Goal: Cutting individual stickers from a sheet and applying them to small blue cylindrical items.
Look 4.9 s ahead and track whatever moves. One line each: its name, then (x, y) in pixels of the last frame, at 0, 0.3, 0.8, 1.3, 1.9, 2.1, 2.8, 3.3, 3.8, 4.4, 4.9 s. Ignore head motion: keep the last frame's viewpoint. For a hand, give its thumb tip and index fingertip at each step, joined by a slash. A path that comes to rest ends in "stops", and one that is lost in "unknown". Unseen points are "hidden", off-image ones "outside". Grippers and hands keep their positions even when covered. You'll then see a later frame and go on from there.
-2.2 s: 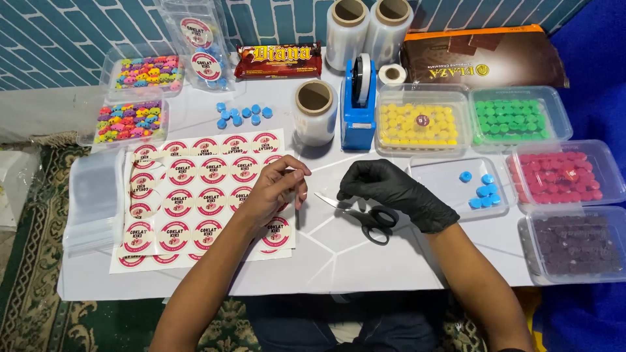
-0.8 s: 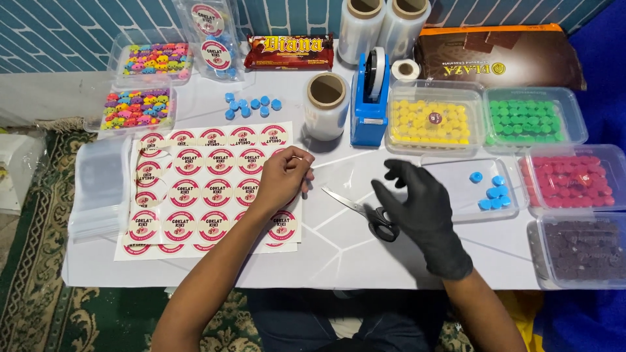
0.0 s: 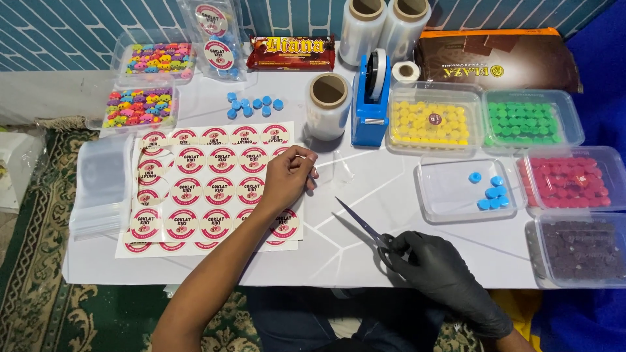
black-handled scissors: (375, 236) (366, 225) (349, 214) (344, 198) (348, 192) (354, 192) (345, 197) (343, 189) (351, 183) (372, 212) (363, 214)
piece of clear plastic film: (331, 164) (331, 164) (330, 162) (330, 162) (330, 161) (331, 159) (326, 157) (324, 156) (325, 160) (319, 160) (312, 159)
left hand: (314, 156)/(316, 162) (314, 155)/(316, 161) (314, 154)/(316, 160) (315, 154)/(317, 160) (313, 156)/(317, 156) (311, 154)/(316, 155) (309, 152)/(313, 156) (310, 152)/(314, 152) (308, 151)/(311, 151) (298, 146)/(301, 145) (290, 142)/(293, 141)
right hand: (388, 257)/(397, 256) (369, 254)/(361, 253) (359, 229)/(346, 241) (352, 212)/(336, 225) (349, 205)/(347, 219) (354, 207)/(354, 221) (352, 217)/(343, 229) (347, 201)/(338, 216) (353, 198)/(353, 211) (389, 227)/(392, 215) (373, 201)/(367, 188)

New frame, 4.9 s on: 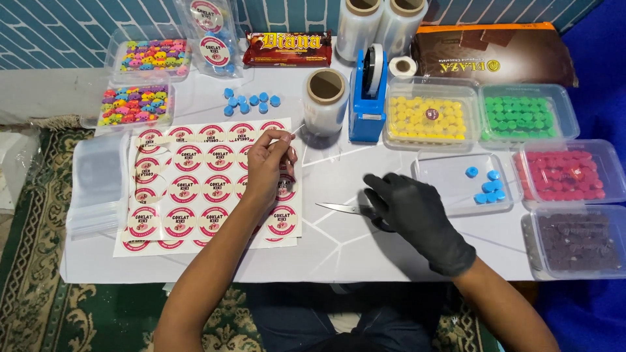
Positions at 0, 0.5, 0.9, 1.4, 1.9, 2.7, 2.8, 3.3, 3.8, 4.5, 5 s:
piece of clear plastic film: (310, 154) (328, 164) (330, 157) (336, 162) (336, 163) (341, 164) (344, 170) (342, 174) (344, 177) stops
left hand: (288, 138)/(291, 137) (318, 159)/(322, 160) (314, 156)/(312, 150) (323, 161)/(328, 159) (324, 163)/(322, 155) (320, 156)/(331, 152) (335, 168)/(342, 163) (332, 169)/(330, 165) (326, 163)/(339, 167) (327, 166)/(336, 167) (325, 169)/(337, 169)
right hand: (371, 195)/(366, 182) (331, 175)/(332, 140) (354, 155)/(346, 151) (355, 177)/(347, 169) (351, 172)/(348, 164) (357, 172)/(354, 164) (355, 174)/(353, 166) (359, 171)/(356, 166) (359, 175)/(356, 167) stops

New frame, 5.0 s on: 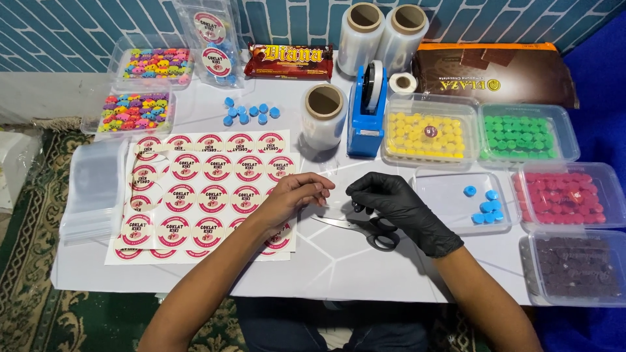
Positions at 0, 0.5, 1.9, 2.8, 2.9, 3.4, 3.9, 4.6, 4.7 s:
small blue cylindrical candy: (469, 191) (469, 191) (469, 191) (469, 191) (469, 191) (467, 188) (465, 186) (335, 190) (337, 189)
piece of clear plastic film: (338, 197) (339, 196) (334, 186) (339, 187) (340, 187) (334, 183) stops
left hand: (320, 186)/(332, 186) (324, 189)/(331, 187) (317, 172)/(320, 164) (322, 176)/(328, 175) (323, 177)/(329, 174) (317, 176)/(321, 172) (313, 172)/(324, 170) (323, 179)/(335, 178) (324, 180)/(336, 179)
right hand: (351, 196)/(349, 189) (353, 194)/(350, 189) (352, 189)/(348, 182) (352, 185)/(351, 178) (353, 186)/(350, 179) (419, 179)/(424, 163) (471, 194)/(469, 184) (335, 190)/(338, 180) (339, 190)/(340, 178)

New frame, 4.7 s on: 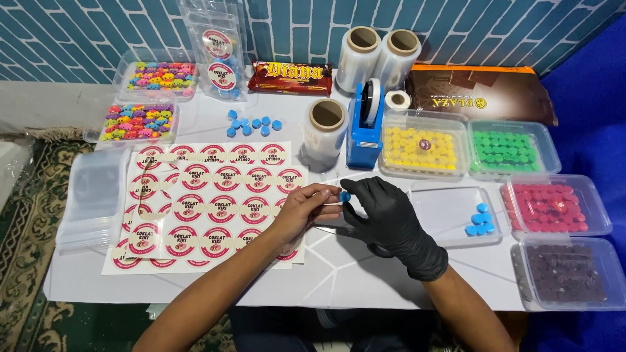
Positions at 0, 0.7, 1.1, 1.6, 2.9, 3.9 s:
left hand: (328, 189)/(339, 189) (330, 193)/(338, 187) (334, 197)/(333, 186) stops
right hand: (344, 199)/(345, 187) (342, 203)/(345, 188) (344, 201)/(362, 166) (340, 200)/(341, 187) (340, 204)/(353, 176) (339, 201)/(342, 193)

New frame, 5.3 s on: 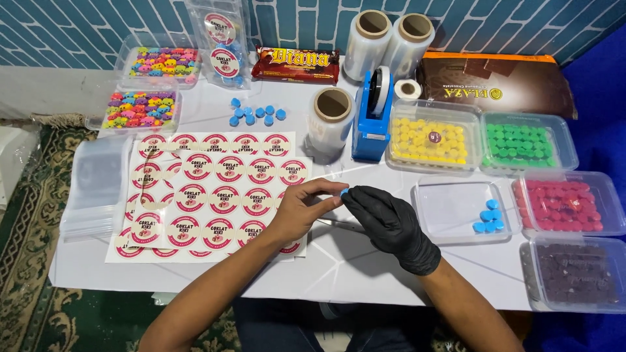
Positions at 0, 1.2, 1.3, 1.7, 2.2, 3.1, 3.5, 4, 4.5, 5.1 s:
left hand: (343, 202)/(347, 186) (342, 199)/(342, 190) (339, 195)/(340, 189) (336, 194)/(337, 192) (339, 196)/(336, 175) (333, 192)/(337, 193) (341, 196)/(342, 192) (344, 207)/(346, 188) (340, 203)/(343, 195) (337, 200)/(341, 198)
right hand: (353, 212)/(349, 208) (347, 199)/(347, 177) (344, 200)/(349, 176) (340, 205)/(347, 184) (343, 201)/(350, 182) (342, 199)/(348, 178) (343, 200)/(351, 186) (343, 204)/(352, 185) (343, 209)/(350, 194) (342, 199)/(340, 190)

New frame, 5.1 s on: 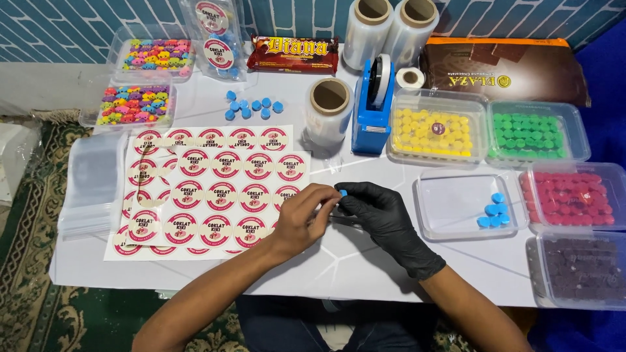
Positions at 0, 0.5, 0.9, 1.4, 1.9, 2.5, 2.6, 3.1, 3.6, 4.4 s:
left hand: (335, 198)/(339, 196) (335, 201)/(338, 201) (334, 199)/(341, 198) (334, 198)/(342, 204) (342, 203)/(344, 183) (336, 198)/(340, 195) (336, 198)/(340, 195) (338, 197)/(344, 192) (330, 194)/(340, 197) (335, 197)/(335, 196)
right hand: (340, 196)/(338, 187) (344, 210)/(336, 194) (339, 213)/(342, 183) (338, 216)/(344, 192) (348, 200)/(354, 183) (341, 204)/(345, 193) (344, 201)/(347, 189) (345, 193)/(348, 180) (343, 195)/(344, 186) (339, 202)/(336, 186)

